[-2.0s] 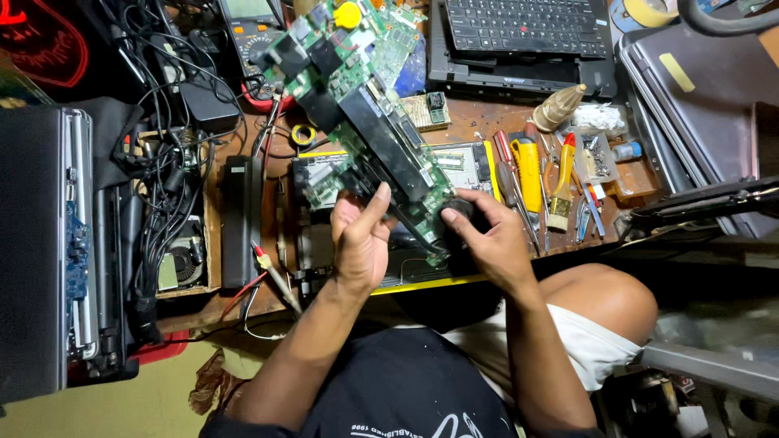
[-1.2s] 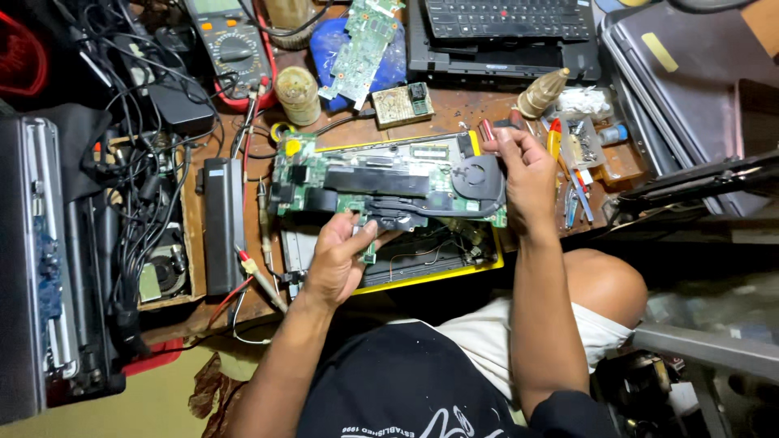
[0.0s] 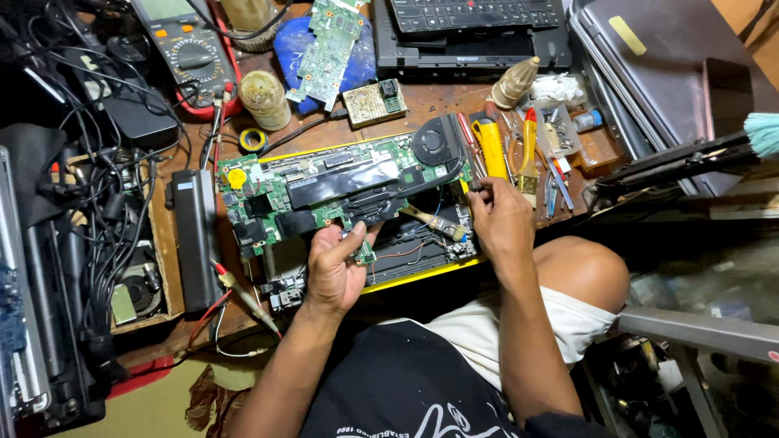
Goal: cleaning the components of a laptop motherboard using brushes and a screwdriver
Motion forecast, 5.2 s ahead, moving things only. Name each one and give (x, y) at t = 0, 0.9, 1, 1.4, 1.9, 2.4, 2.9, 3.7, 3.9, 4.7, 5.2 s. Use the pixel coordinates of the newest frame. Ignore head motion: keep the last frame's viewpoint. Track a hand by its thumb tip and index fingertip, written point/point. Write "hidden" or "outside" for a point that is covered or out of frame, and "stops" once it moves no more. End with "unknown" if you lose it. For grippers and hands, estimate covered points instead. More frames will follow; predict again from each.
green laptop motherboard with fan: (343, 192) (340, 197) (339, 198) (347, 197) (352, 199) (352, 201) (349, 201) (360, 204) (364, 207) stops
red-handled screwdriver: (473, 155) (473, 155) (473, 155) (473, 155) (473, 155) (488, 161) (486, 162) (489, 200) (468, 215) (413, 217) (376, 240)
left hand: (370, 223)/(365, 200) (369, 228)/(369, 209) (365, 229)/(365, 210) (373, 229)/(376, 211) (377, 231)/(379, 216) (377, 232)/(379, 213) (372, 234)/(373, 215) (384, 237)/(385, 218) (387, 239)/(388, 222) (387, 237)/(390, 229) (388, 238)/(390, 229)
right hand: (472, 193)/(480, 184) (489, 189)/(488, 182) (510, 185)/(511, 180) (511, 206)/(514, 207) (496, 217)/(502, 213) (499, 215)/(504, 207) (487, 212)/(496, 218) (504, 180)/(492, 168) (587, 183)/(515, 178) (558, 191)/(489, 207) (516, 227)/(479, 227)

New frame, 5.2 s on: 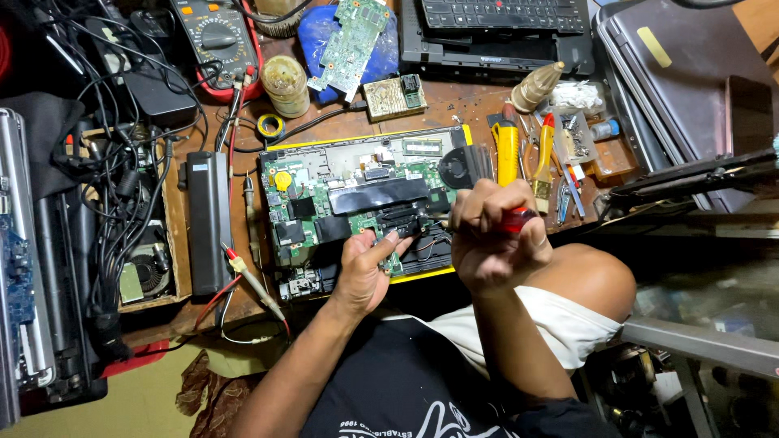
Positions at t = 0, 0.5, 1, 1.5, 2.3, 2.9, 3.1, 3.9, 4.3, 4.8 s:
green laptop motherboard with fan: (379, 203) (377, 202) (379, 205) (364, 209) (376, 217) (368, 202) stops
red-handled screwdriver: (499, 219) (522, 213) (504, 204) (512, 240) (491, 255) (520, 221) (493, 205) (484, 187) (472, 164) (480, 171)
left hand: (400, 233)/(402, 224) (397, 231)/(391, 227) (403, 233)/(401, 223) (396, 233)/(395, 219) (407, 236)/(404, 226) (401, 225)/(401, 215) (398, 220)/(396, 212) (407, 213)/(407, 206) (410, 220)/(408, 215) (403, 218)/(404, 209)
right hand: (541, 229)/(501, 227) (563, 211)/(530, 234) (559, 209)/(505, 200) (573, 252)/(520, 247) (526, 259)/(474, 262) (575, 251)/(557, 209) (576, 198)/(515, 195) (436, 194)/(432, 186) (449, 188)/(437, 176) (437, 196)/(432, 175)

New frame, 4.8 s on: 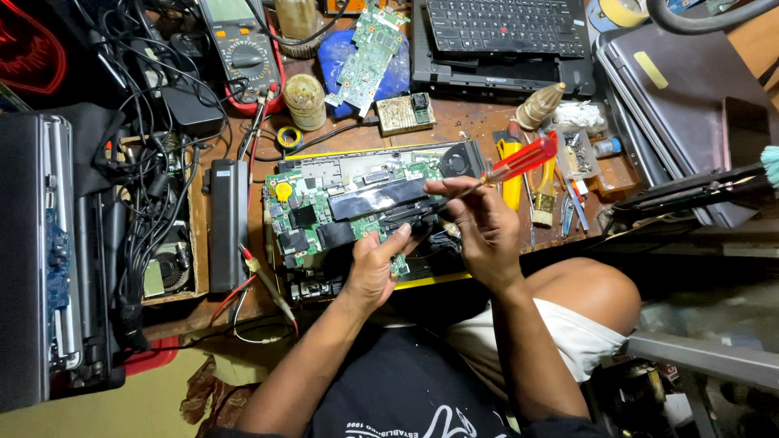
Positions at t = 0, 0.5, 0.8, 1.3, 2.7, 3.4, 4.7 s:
green laptop motherboard with fan: (380, 207) (379, 208) (379, 208) (378, 210) (383, 228) (389, 221) (361, 207)
red-handled screwdriver: (486, 179) (497, 187) (507, 186) (505, 183) (521, 218) (521, 196) (484, 176)
left hand: (413, 225)/(414, 217) (406, 234)/(405, 229) (410, 232)/(410, 226) (410, 232)/(410, 231) (409, 254)/(409, 250) (418, 248)/(417, 245) (393, 230)/(387, 233)
right hand: (445, 201)/(441, 182) (449, 203)/(448, 188) (465, 197)/(461, 182) (464, 192)/(460, 188) (589, 218)/(553, 207) (573, 179)/(528, 183) (436, 188)/(432, 158)

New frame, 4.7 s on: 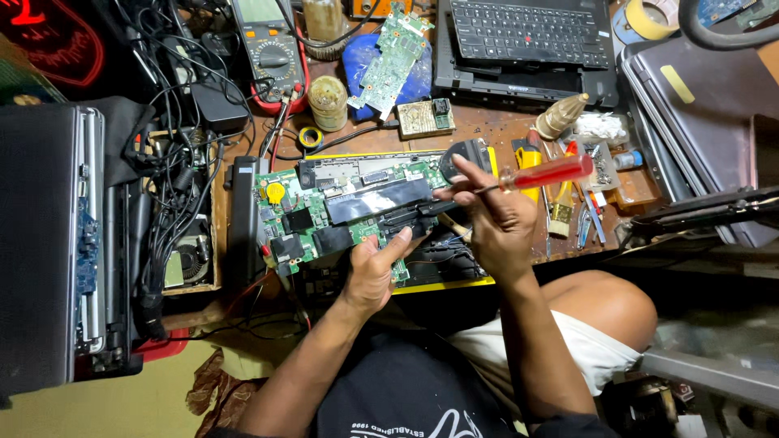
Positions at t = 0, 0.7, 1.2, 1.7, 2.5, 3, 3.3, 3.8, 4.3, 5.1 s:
green laptop motherboard with fan: (379, 208) (384, 209) (384, 209) (386, 211) (389, 216) (396, 228) (411, 229) (401, 215) stops
red-handled screwdriver: (506, 183) (513, 182) (519, 184) (487, 190) (463, 212) (499, 217) (524, 220) (463, 189) (479, 190) (471, 180)
left hand: (410, 232)/(403, 236) (417, 235)/(416, 236) (426, 225)/(421, 235) (424, 235)/(424, 238) (416, 239)/(424, 246) (422, 249)/(431, 264) (433, 255)/(426, 259) (445, 237)/(424, 247) (451, 226)/(443, 244) (446, 240)/(442, 251)
right hand: (457, 192)/(455, 162) (463, 191)/(461, 166) (467, 196)/(459, 184) (440, 202)/(430, 195) (509, 215)/(532, 195) (546, 210)/(526, 235) (577, 201)/(524, 210) (435, 201)/(440, 189) (438, 198)/(433, 194) (432, 207)/(426, 181)

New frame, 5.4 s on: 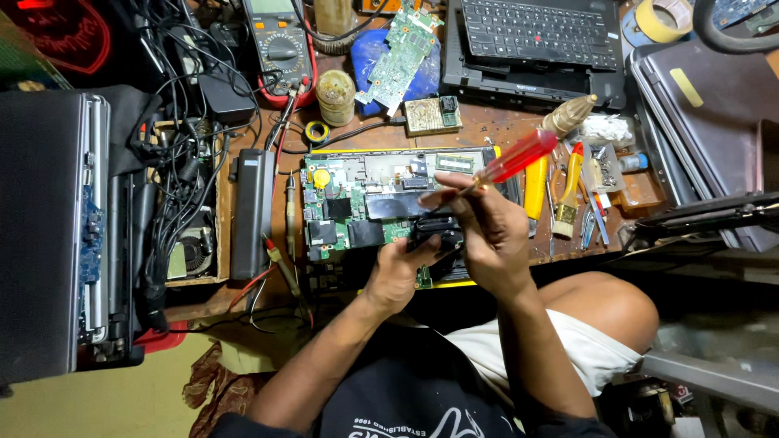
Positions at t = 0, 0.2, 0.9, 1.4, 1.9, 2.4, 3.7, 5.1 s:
red-handled screwdriver: (480, 180) (487, 194) (507, 194) (499, 207) (500, 215) (497, 210) (515, 228) (493, 208)
left hand: (457, 232)/(452, 243) (451, 237)/(445, 248) (442, 233)/(438, 241) (445, 229)/(442, 237) (454, 229)/(451, 235) (446, 221)/(434, 232) (427, 235)/(401, 233) (430, 222)/(425, 225)
right hand: (442, 202)/(428, 183) (441, 207)/(437, 196) (462, 207)/(454, 208) (450, 218)/(460, 212) (454, 221)/(455, 223) (446, 216)/(457, 214) (603, 220)/(567, 213) (448, 214)/(440, 208)

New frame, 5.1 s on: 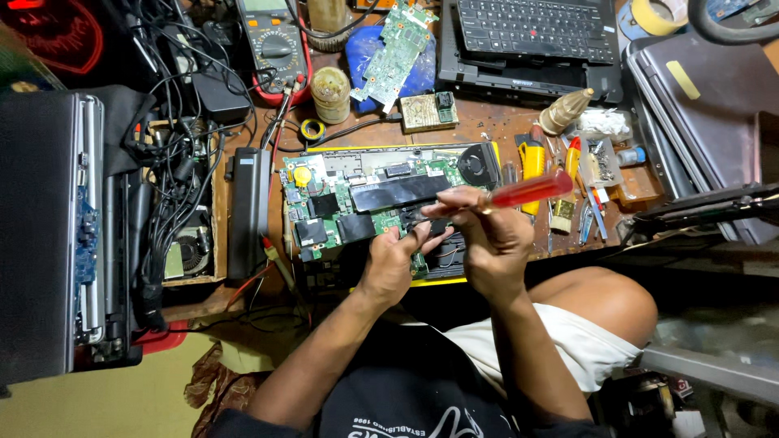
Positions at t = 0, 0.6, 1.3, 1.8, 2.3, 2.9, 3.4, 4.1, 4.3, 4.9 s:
green laptop motherboard with fan: (398, 201) (400, 201) (395, 202) (388, 200) (353, 190) (368, 193) (387, 201) (389, 202) (390, 203) (400, 200)
red-handled screwdriver: (487, 203) (492, 183) (480, 181) (537, 166) (483, 190) (476, 209) (476, 209) (476, 209) (476, 209) hidden
small wooden brush with red tip: hidden hidden hidden (461, 218) (461, 218) (461, 218) (487, 219) (514, 231) (552, 212) (517, 207)
left hand: (426, 219)/(422, 222) (447, 219)/(446, 228) (430, 222)/(428, 232) (426, 216)/(429, 210) (389, 212)/(394, 203) (407, 216)/(413, 210) (419, 223)/(425, 219) (417, 232)/(421, 226) (417, 233)/(422, 229) (427, 224)/(432, 226)
right hand: (442, 211)/(434, 204) (435, 218)/(438, 181) (443, 208)/(432, 181) (484, 189)/(473, 164) (480, 234)/(483, 212) (493, 231)/(488, 214) (500, 238)/(514, 225) (531, 250)/(533, 227) (568, 228)/(575, 209) (536, 205)/(548, 187)

